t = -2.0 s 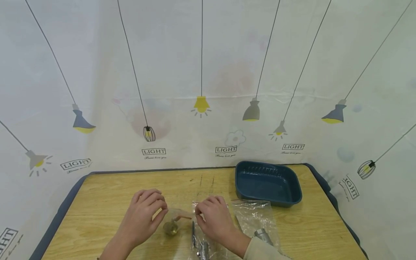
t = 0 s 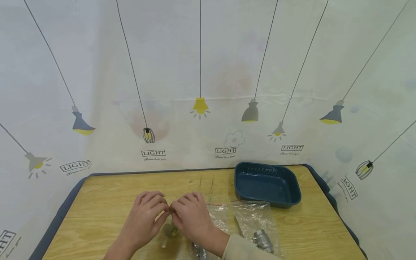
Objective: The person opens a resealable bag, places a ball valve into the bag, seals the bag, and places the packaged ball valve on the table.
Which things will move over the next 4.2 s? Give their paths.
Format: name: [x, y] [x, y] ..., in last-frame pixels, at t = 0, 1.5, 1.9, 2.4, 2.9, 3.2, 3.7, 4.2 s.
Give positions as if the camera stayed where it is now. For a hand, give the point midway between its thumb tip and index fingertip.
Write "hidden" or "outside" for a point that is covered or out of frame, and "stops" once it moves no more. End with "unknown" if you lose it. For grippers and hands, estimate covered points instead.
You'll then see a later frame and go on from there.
right hand: [174, 206] [192, 210] [196, 210] [197, 210] [198, 210] [198, 209] [194, 217] [186, 216]

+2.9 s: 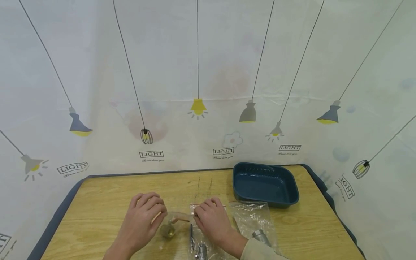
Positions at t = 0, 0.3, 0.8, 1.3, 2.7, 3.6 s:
left hand: [169, 209] [169, 209] [166, 209] [165, 209] [144, 209] [141, 217]
right hand: [197, 210] [196, 210] [192, 217] [184, 217] [180, 219] [180, 218]

